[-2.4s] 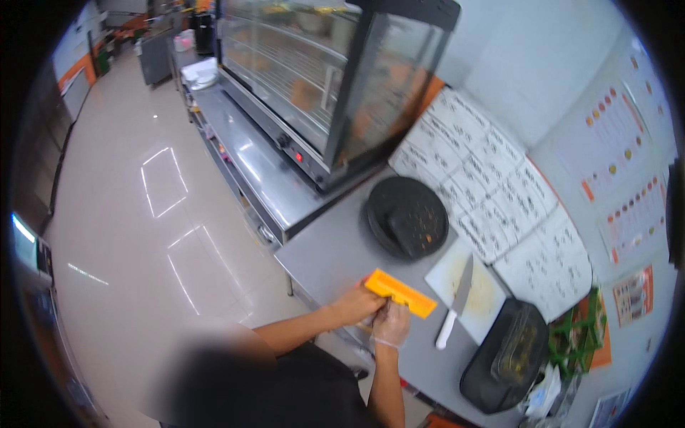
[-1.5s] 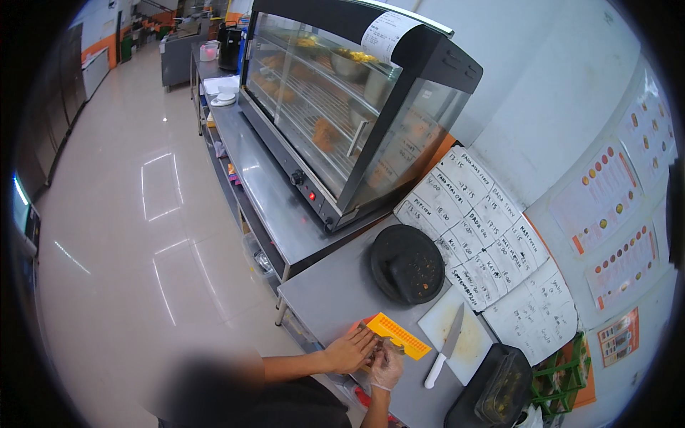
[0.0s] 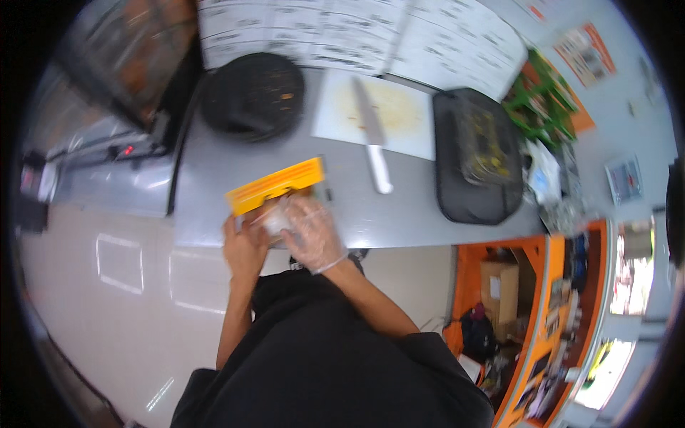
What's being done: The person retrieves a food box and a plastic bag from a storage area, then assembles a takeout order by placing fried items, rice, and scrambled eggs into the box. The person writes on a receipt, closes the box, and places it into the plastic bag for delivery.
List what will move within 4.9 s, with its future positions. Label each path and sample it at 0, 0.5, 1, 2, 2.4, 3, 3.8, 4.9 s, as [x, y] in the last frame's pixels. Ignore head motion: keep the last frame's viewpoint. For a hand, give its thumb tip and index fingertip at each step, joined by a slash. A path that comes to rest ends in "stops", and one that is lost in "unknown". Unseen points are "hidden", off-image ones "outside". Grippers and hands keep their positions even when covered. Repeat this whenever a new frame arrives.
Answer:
black mesh food cover: [477, 156] [473, 162] [510, 153] [508, 70] [508, 76] stops
clear container with egg scraps: [485, 144] [485, 144] [485, 144] [485, 144] [486, 141] [499, 181] [543, 270] [561, 249]
dark measuring scoop: hidden [483, 147] [483, 147] [506, 163] [515, 193] [514, 226] [555, 294] [474, 152]
left hand: [260, 231]/[251, 217] [316, 228]/[316, 222] [462, 170]/[452, 157] [486, 34]/[462, 28] [461, 141]/[452, 139] [464, 179]/[457, 177] [500, 225]/[505, 218] [459, 184]/[463, 172]
right hand: [290, 229]/[292, 206] [509, 222]/[507, 222] [537, 204]/[521, 198] [507, 177]/[505, 177] [506, 209]/[505, 208] [501, 238]/[499, 239] [547, 288]/[541, 284] [469, 170]/[471, 164]

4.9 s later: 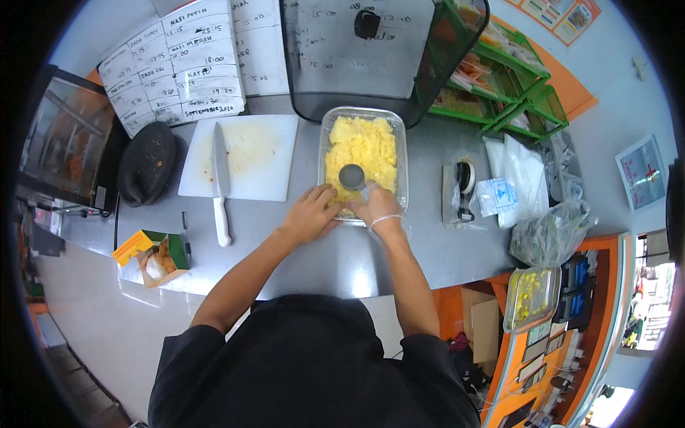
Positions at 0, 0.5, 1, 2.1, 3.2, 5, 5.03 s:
yellow takeout food box: [154, 257] [154, 257] [154, 257] [154, 257] [154, 257] [167, 250] [167, 252]
dark measuring scoop: [352, 178] [372, 166] [347, 207] [339, 208] [353, 214] [155, 271] [156, 272]
left hand: [338, 221]/[340, 206] [341, 222]/[336, 209] [339, 222]/[336, 211] [333, 242]/[334, 213] [343, 245]/[337, 209] [158, 282]/[152, 260] [158, 282]/[152, 260]
right hand: [352, 202]/[363, 191] [369, 190]/[384, 180] [370, 213]/[368, 210] [358, 212]/[354, 220] [373, 218]/[369, 224] [177, 284]/[172, 273] [179, 285]/[172, 274]

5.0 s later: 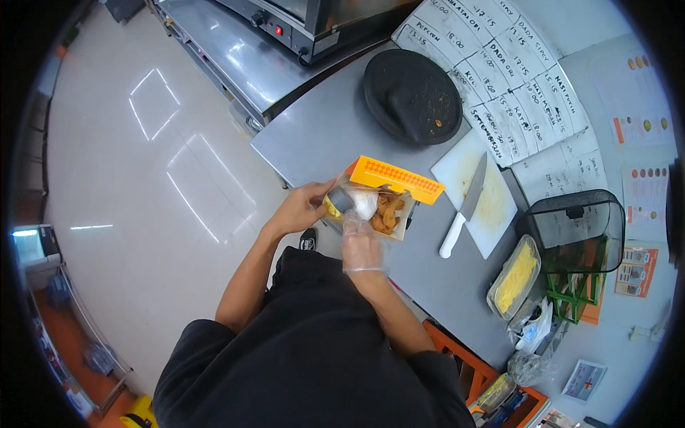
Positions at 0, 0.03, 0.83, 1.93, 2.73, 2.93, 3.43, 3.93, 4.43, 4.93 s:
black mesh food cover: [573, 230] [573, 230] [573, 230] [573, 230] [576, 251] [529, 294] [513, 288] [516, 276] stops
dark measuring scoop: [341, 200] [341, 202] [356, 198] [501, 290] stops
left hand: [325, 208]/[336, 179] [325, 209]/[336, 179] [325, 207]/[334, 175] [568, 202]/[569, 194] [598, 262]/[605, 267] [518, 335]/[532, 339] [463, 340]/[477, 338] [287, 255]/[286, 248] [229, 132]/[224, 129] [255, 72]/[263, 62]
right hand: [349, 232]/[349, 215] [349, 234]/[349, 216] [359, 236]/[359, 213] [497, 296]/[496, 293] [475, 333]/[475, 330] [456, 339]/[454, 334] [423, 330]/[419, 324] [281, 240]/[274, 237] [233, 123]/[223, 122] unknown

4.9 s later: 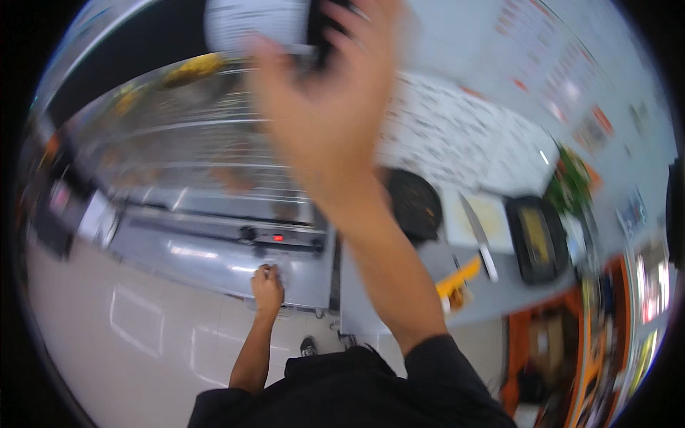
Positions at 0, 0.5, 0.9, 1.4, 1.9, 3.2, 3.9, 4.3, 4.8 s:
yellow takeout food box: [458, 287] [458, 287] [458, 287] [408, 277] [389, 274] stops
white paper receipt: [258, 26] [438, 282] [490, 305] [467, 294] [441, 291] [446, 286] hidden hidden hidden
black pen: [456, 262] [456, 262] [456, 262] [456, 262] [456, 262] [467, 295] stops
left hand: [267, 281]/[266, 269] [261, 249]/[242, 243] [411, 339]/[388, 300] [398, 311]/[363, 285] [442, 308]/[434, 290] [445, 303]/[433, 280] unknown
right hand: [250, 75]/[316, 8] [433, 301]/[461, 271] [486, 315]/[496, 294] [465, 306]/[465, 283] [447, 295]/[448, 283] [448, 297]/[453, 294] stops

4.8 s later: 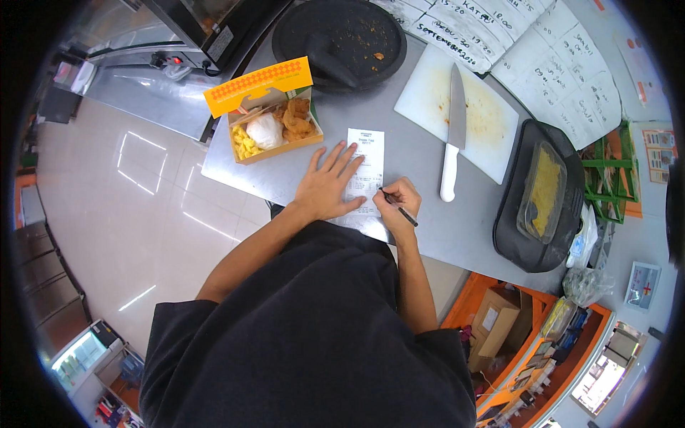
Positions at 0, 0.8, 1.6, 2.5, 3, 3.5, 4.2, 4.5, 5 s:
yellow takeout food box: [268, 113] [268, 113] [268, 113] [268, 113] [270, 123] [267, 113] [270, 125] stops
black pen: [399, 208] [391, 204] [386, 217] [376, 167] [376, 174] stops
right hand: [379, 193]/[384, 193] [375, 189]/[380, 186] [368, 209]/[372, 205] [375, 184]/[386, 176] [288, 118]/[320, 97] [327, 125]/[330, 100] [311, 119]/[321, 102] [327, 150]/[316, 119] [304, 171]/[315, 126]

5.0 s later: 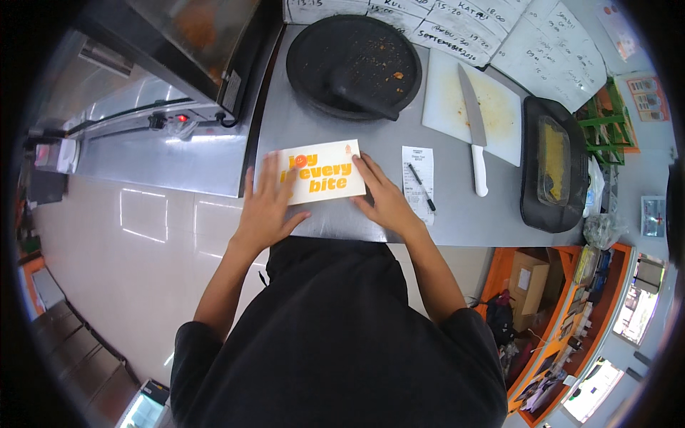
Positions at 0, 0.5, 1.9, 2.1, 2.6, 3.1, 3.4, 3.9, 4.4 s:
yellow takeout food box: [316, 173] [320, 167] [326, 197] [323, 174] [315, 177] [325, 184] [347, 179] [354, 172] [352, 170]
left hand: [307, 208]/[296, 165] [313, 196]/[323, 166] [295, 237]/[320, 200] [304, 217]/[317, 173] [305, 216]/[313, 175] [327, 219]/[321, 181] [338, 224]/[343, 175] [349, 215]/[341, 162] [347, 216]/[334, 159]
right hand: [356, 202]/[358, 159] [336, 214]/[328, 195] [568, 231]/[568, 231] [575, 211]/[579, 212] [576, 198]/[574, 195] [571, 219]/[575, 215] [567, 211]/[564, 211] [356, 191]/[359, 190] [343, 187]/[363, 193]

